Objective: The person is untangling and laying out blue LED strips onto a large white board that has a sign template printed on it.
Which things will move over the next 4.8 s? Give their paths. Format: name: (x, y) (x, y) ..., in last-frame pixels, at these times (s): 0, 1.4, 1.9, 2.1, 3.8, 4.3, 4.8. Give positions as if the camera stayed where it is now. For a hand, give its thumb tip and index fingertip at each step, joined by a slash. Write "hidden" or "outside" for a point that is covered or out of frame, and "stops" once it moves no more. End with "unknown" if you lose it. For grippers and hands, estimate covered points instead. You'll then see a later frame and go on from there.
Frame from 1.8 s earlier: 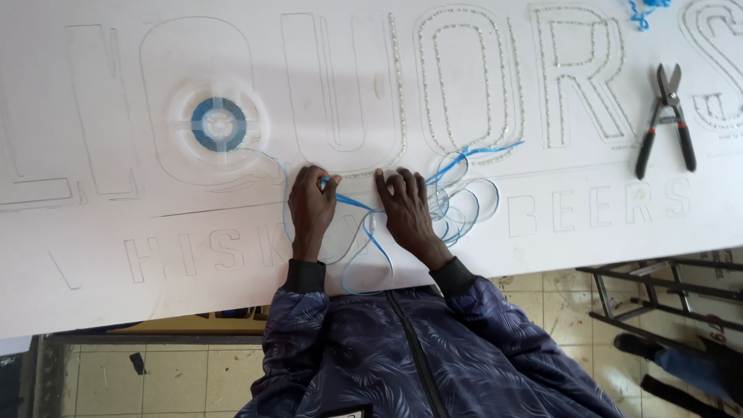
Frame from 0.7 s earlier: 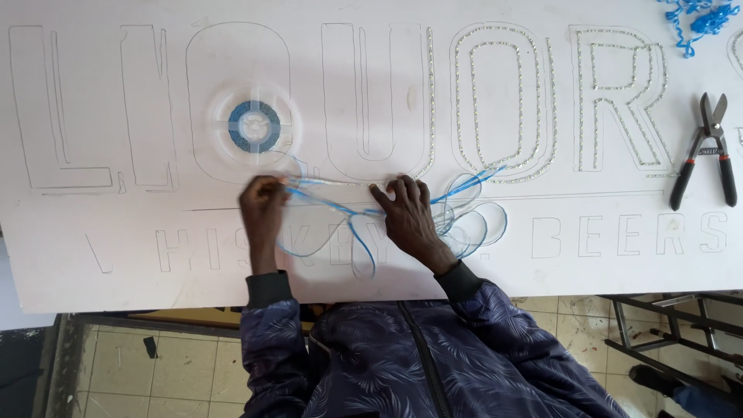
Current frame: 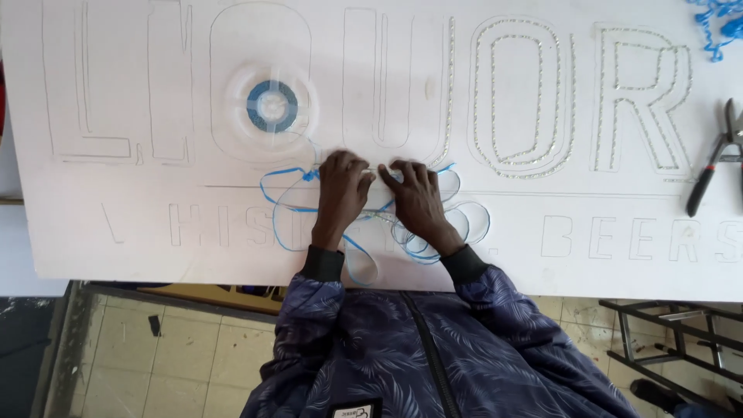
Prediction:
LED strip with blue backing: (377, 214) (376, 217) (376, 219) (376, 220) (371, 186) (370, 209) (371, 208)
right hand: (401, 191)/(380, 169) (385, 197)/(373, 176) (386, 196)/(370, 175) (386, 197)/(370, 177) (382, 187)/(370, 169) (377, 191)/(368, 171) (387, 178)/(381, 159)

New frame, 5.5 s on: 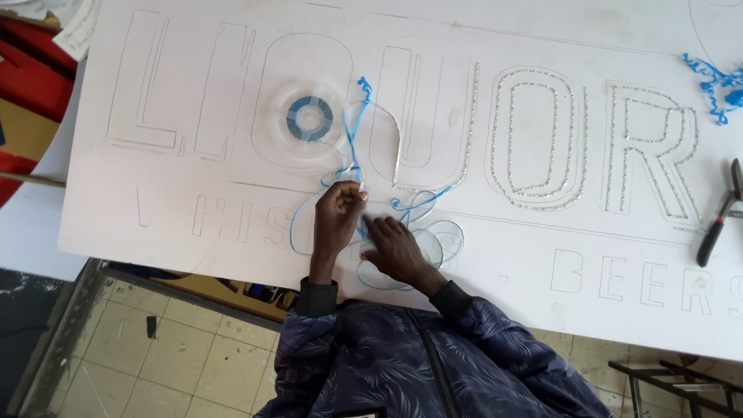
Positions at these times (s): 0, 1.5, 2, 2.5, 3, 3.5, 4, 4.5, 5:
LED strip with blue backing: (389, 215) (462, 91) (451, 83) stops
left hand: (365, 195)/(361, 186) (394, 155)/(386, 143) (388, 181)/(389, 165) (391, 183)/(390, 170) (390, 186)/(393, 183) (392, 186)/(395, 180) (388, 190)/(397, 185) (383, 192)/(397, 183) (386, 189)/(402, 170)
right hand: (365, 253)/(360, 220) (412, 156)/(412, 136) (412, 149)/(396, 127) (402, 167)/(397, 164) (401, 171)/(397, 167) (408, 161)/(405, 154) (404, 155)/(402, 148) stops

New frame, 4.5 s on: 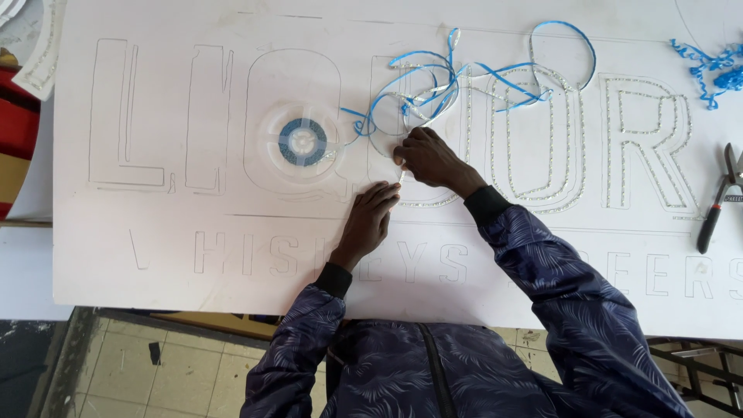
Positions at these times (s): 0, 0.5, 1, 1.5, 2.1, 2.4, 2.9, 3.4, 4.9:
LED strip with blue backing: (449, 88) (448, 88) (450, 87) (455, 87) (456, 85) (460, 84) (464, 65) (477, 63) (477, 58)
left hand: (388, 210)/(401, 199) (390, 205)/(404, 185) (411, 214)/(404, 191) (413, 158)/(406, 152) (405, 150)/(405, 144) (408, 154)/(407, 146) (405, 157)/(407, 137) (410, 145)/(406, 110) (410, 123)/(414, 92)
right hand: (402, 171)/(400, 163) (402, 171)/(398, 161) (402, 170)/(395, 141) (420, 155)/(417, 147) (420, 161)/(409, 143) (428, 141)/(425, 118) (571, 50)/(601, 32) (439, 174)/(429, 165) (406, 184)/(404, 162)

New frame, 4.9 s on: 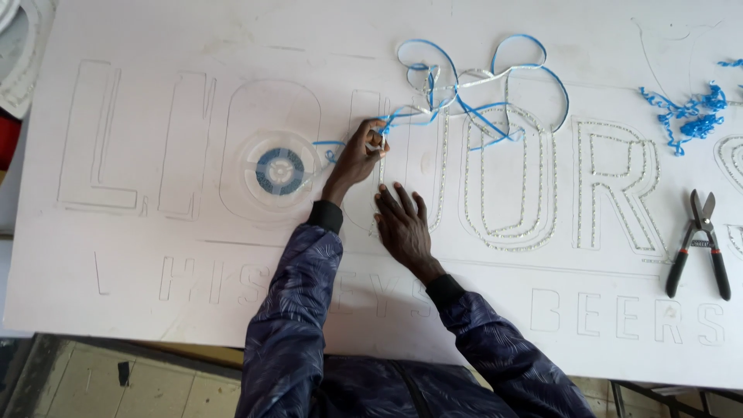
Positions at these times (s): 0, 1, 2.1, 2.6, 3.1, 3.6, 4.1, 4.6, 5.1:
LED strip with blue backing: (447, 98) (447, 98) (454, 81) (435, 78) (431, 84) (431, 77) (429, 80) stops
left hand: (383, 155)/(387, 125) (385, 155)/(394, 120) (384, 75)/(390, 71) (370, 80)/(362, 77) (397, 138)/(398, 136) (394, 107)/(392, 91) (395, 103)/(396, 89) (393, 107)/(395, 91) (383, 94)/(392, 86)
right hand: (375, 216)/(374, 194) (371, 210)/(372, 183) (379, 169)/(384, 141) (379, 171)/(387, 144) (380, 173)/(387, 147) (380, 171)/(388, 142) (379, 171)/(390, 144) (374, 158)/(388, 135) (380, 129)/(392, 111)

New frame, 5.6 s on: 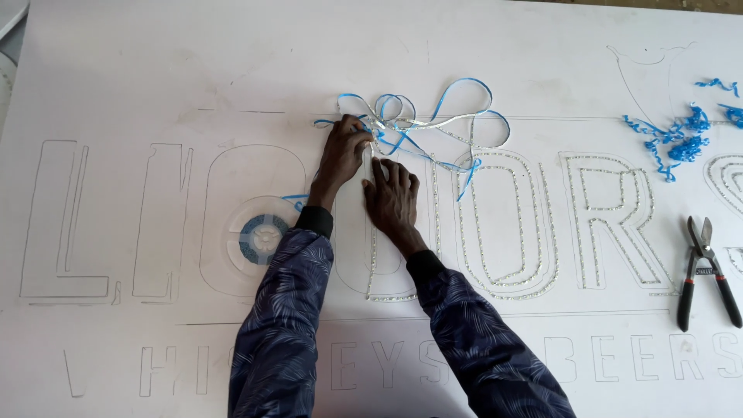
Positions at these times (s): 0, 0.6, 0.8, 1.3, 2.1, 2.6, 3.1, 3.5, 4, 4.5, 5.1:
left hand: (367, 143)/(371, 144) (363, 143)/(365, 145) (359, 148)/(361, 151) (355, 152)/(361, 154) (312, 175)/(321, 166) (340, 147)/(343, 140) (335, 149)/(337, 152) (335, 151)/(339, 153) (341, 151)/(341, 154) (337, 159)/(337, 160) (351, 166)/(351, 157)
right hand: (365, 178)/(374, 158) (373, 170)/(373, 151) (373, 170)/(373, 153) (376, 172)/(371, 153) (371, 173)/(373, 156) (373, 173)/(370, 152) (374, 171)/(373, 155) (375, 173)/(364, 153) (370, 169)/(357, 152) (362, 162)/(353, 148) (363, 162)/(351, 149)

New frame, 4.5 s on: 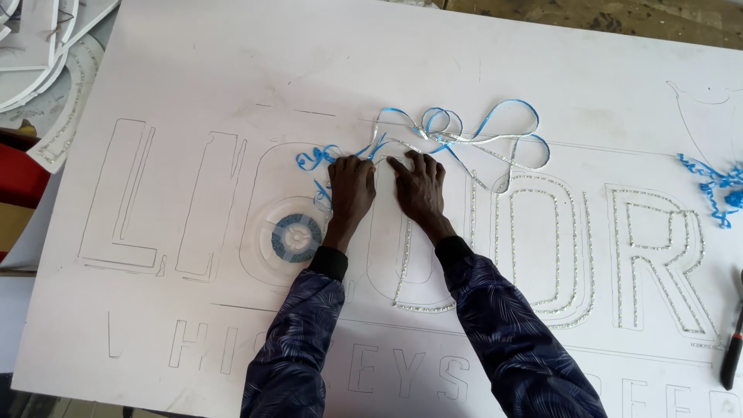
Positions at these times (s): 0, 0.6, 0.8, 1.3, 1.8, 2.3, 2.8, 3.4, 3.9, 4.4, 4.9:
LED strip with blue backing: (439, 139) (436, 139) (437, 139) (439, 139) (421, 154) (427, 160) (427, 165) (425, 176) (423, 172) stops
left hand: (372, 168)/(372, 168) (385, 176)/(386, 167) (384, 178)/(386, 167) (381, 192)/(376, 181) (359, 280)/(365, 272) (353, 218)/(347, 197) (387, 275)/(392, 278) (370, 336)/(375, 334) (386, 239)/(377, 239) (370, 238)/(374, 235) (292, 229)/(300, 210)
right hand: (397, 173)/(388, 159) (397, 174)/(387, 159) (397, 174)/(387, 159) (395, 181)/(384, 163) (399, 188)/(394, 166) (397, 227)/(401, 200) (415, 217)/(403, 180) (413, 212)/(389, 195) (395, 225)/(379, 210) (380, 231)/(373, 230) (394, 224)/(388, 220)

